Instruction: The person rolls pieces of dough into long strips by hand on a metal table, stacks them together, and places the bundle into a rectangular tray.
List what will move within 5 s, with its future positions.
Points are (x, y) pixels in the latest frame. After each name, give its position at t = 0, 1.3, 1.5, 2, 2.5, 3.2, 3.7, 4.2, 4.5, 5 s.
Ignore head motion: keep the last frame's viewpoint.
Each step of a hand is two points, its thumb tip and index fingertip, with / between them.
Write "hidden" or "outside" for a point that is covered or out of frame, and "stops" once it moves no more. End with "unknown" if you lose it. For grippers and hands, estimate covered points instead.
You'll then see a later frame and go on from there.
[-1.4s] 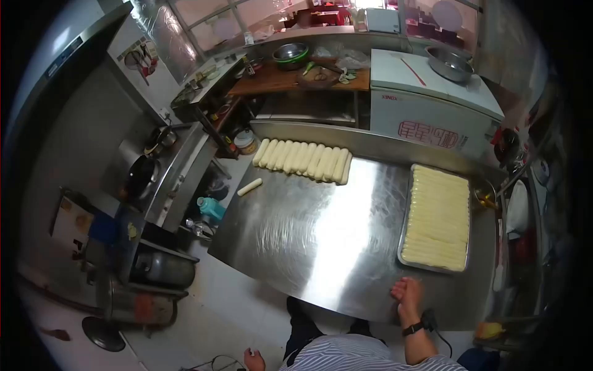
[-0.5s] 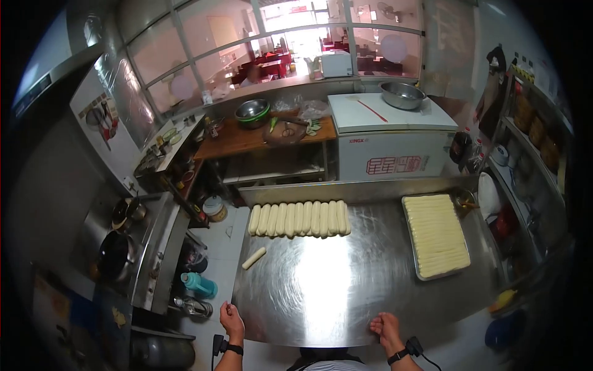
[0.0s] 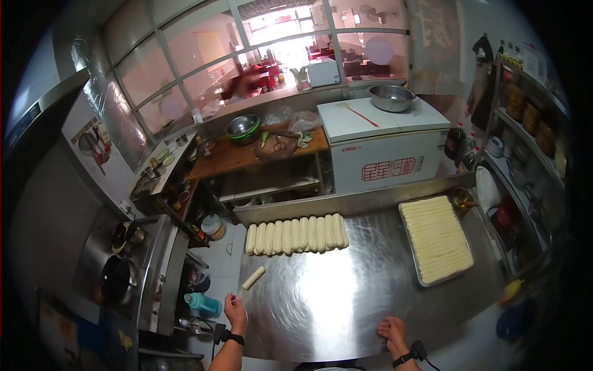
pale dough piece: (251, 238) (253, 237) (254, 235) (250, 234) (323, 298) (339, 304) (339, 308) (337, 314) (335, 289) (336, 305)
left hand: (237, 297)/(231, 292) (253, 233)/(250, 233) (258, 230)/(252, 228) (252, 234)/(245, 229) (319, 294)/(314, 286) (341, 313)/(336, 295) (345, 326)/(336, 302) (331, 328)/(324, 309) (320, 275)/(309, 262) (343, 316)/(334, 294)
right hand: (390, 318)/(386, 320) (374, 289)/(375, 292) (373, 289)/(374, 292) (372, 289)/(373, 292) (343, 296)/(334, 296) (344, 322)/(343, 305) (340, 324)/(342, 300) (345, 332)/(350, 306) (340, 289)/(350, 263) (337, 323)/(336, 300)

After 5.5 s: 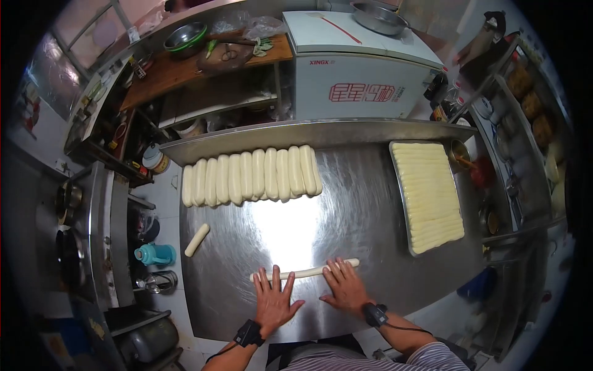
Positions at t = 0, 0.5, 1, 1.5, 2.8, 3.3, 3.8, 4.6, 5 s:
pale dough piece: (306, 273) (305, 245) (300, 243) stops
pale dough piece: (309, 170) (309, 170) (308, 166) (317, 298) (318, 314) (315, 307) (309, 278) (303, 251) (303, 250)
left hand: (301, 295)/(288, 269) (284, 268)/(267, 244) (258, 281)/(241, 260) (296, 307)/(301, 292) (311, 331)/(303, 311) (301, 325)/(288, 304) (272, 289)/(270, 280) (261, 263)/(251, 250) (253, 278)/(247, 268)
right hand: (322, 294)/(326, 265) (315, 171)/(322, 160) (299, 163)/(306, 153) (331, 303)/(333, 291) (339, 330)/(340, 304) (340, 323)/(343, 295) (349, 276)/(349, 264) (326, 181)/(332, 173) (298, 158)/(309, 157)

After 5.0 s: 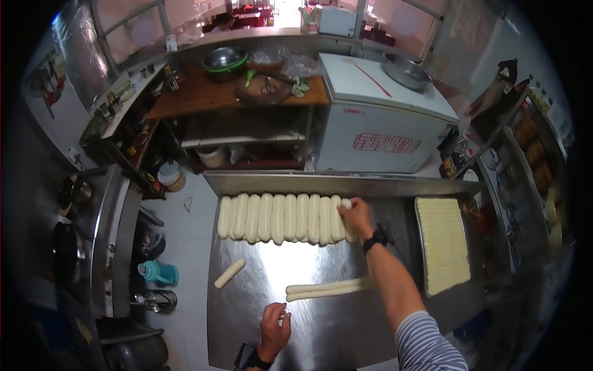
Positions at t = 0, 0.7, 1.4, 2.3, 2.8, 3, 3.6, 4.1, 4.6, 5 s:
pale dough piece: (347, 215) (352, 349) (346, 352) (341, 353) (338, 320) (336, 308) (334, 298) (331, 300) (336, 297) (336, 297)
pale dough piece: (336, 218) (336, 218) (336, 218) (336, 218) (336, 218) (336, 218) (336, 218) (333, 216) (353, 345) (357, 354)
left hand: (290, 314)/(285, 305) (342, 356)/(345, 340) outside/(344, 355) outside/(322, 357) (308, 337)/(305, 322) (303, 317)/(302, 309) (296, 305)/(291, 295) (299, 308)/(285, 294) (337, 355)/(345, 339) (374, 368)/(360, 347)
right hand: (338, 206)/(346, 206) (367, 348)/(369, 340) outside/(356, 353) (363, 366)/(368, 344) (378, 322)/(379, 309) (376, 306)/(378, 298) (353, 230)/(359, 221) (329, 212)/(337, 206) (368, 348)/(370, 339) (354, 368)/(354, 352)

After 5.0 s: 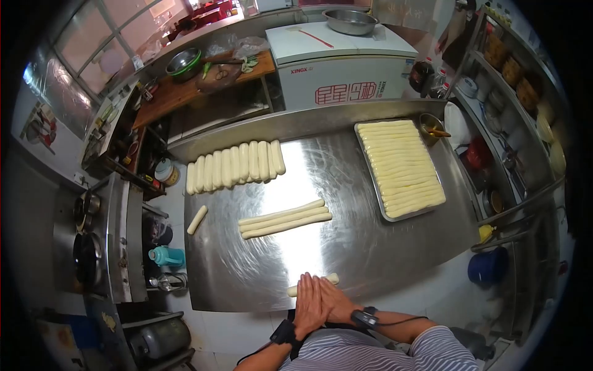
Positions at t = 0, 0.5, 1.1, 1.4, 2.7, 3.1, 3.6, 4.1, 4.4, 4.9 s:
pale dough piece: (313, 285) (312, 284) (303, 267) (304, 283) (292, 238) (290, 237) stops
pale dough piece: (278, 158) (278, 158) (278, 158) (278, 158) (278, 158) (278, 156) (302, 270) (314, 283) (314, 284) (315, 292)
left hand: (331, 300)/(313, 276) (321, 304)/(307, 282) (285, 271)/(270, 252) (287, 298)/(274, 278) (250, 246)/(244, 237) (251, 247)/(242, 235) (289, 285)/(286, 264) (330, 292)/(315, 271) (324, 306)/(308, 282) (308, 319)/(299, 297)
right hand: (314, 302)/(309, 282) (320, 307)/(318, 281) (320, 276)/(322, 247) (329, 294)/(328, 264) (284, 153)/(291, 149) (273, 154)/(280, 150) (311, 269)/(313, 257) (309, 301)/(303, 277) (319, 309)/(313, 283) (326, 317)/(323, 291)

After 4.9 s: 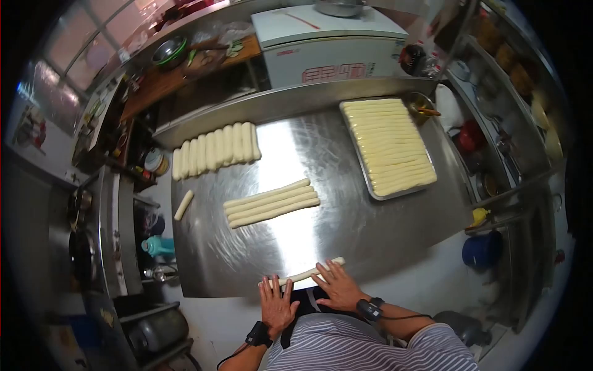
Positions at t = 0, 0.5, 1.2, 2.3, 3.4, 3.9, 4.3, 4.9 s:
pale dough piece: (267, 194) (267, 194) (267, 194) (267, 196) (266, 195) (324, 163) (385, 110) (382, 100)
pale dough piece: (270, 201) (270, 201) (270, 201) (269, 203) (268, 201) (326, 170) (388, 116) (383, 105)
pale dough piece: (272, 209) (272, 209) (272, 209) (272, 210) (271, 209) (328, 178) (389, 123) (385, 112)
pale dough piece: (275, 215) (275, 215) (275, 215) (274, 216) (274, 215) (330, 186) (390, 129) (386, 117)
pale dough piece: (304, 275) (297, 274) (274, 221) (276, 223) (276, 221) (333, 192) (394, 134) (388, 122)
left hand: (297, 302)/(288, 280) (285, 299)/(272, 278) (241, 236)/(236, 229) (232, 211)/(231, 210) (237, 202)/(230, 207) (283, 174)/(278, 178) (362, 106)/(356, 111) (377, 124)/(358, 99)
right hand: (315, 300)/(311, 273) (320, 288)/(319, 261) (313, 216)/(312, 207) (309, 188)/(317, 190) (296, 186)/(305, 182) (360, 153)/(368, 147) (405, 105)/(411, 102) (401, 125)/(403, 101)

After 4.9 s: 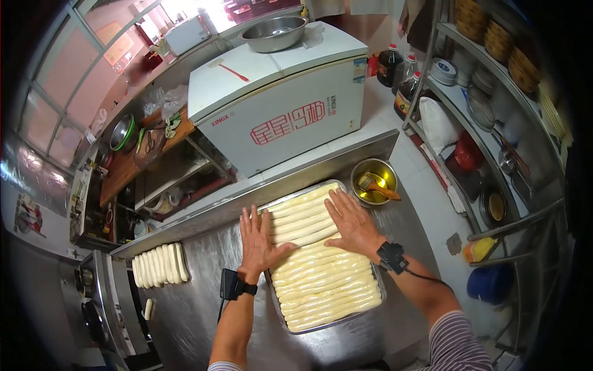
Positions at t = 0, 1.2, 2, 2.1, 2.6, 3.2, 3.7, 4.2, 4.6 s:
pale dough piece: (174, 263) (174, 263) (174, 263) (174, 263) (174, 263) (174, 263) (176, 260) (194, 335) (217, 343)
left hand: (293, 243)/(265, 212) (323, 232)/(301, 199) (277, 220)/(269, 211) (275, 220)/(267, 210) (239, 308)/(245, 297) (152, 330)/(155, 325) (162, 335)/(162, 332) (191, 339)/(181, 326) (217, 358)/(202, 338)
right hand: (328, 237)/(331, 199) (318, 231)/(310, 198) (316, 229)/(311, 196) (317, 228)/(312, 195) (325, 305)/(328, 285) (176, 268)/(182, 263) (170, 253)/(174, 247) (189, 339)/(190, 332) (215, 359)/(208, 345)

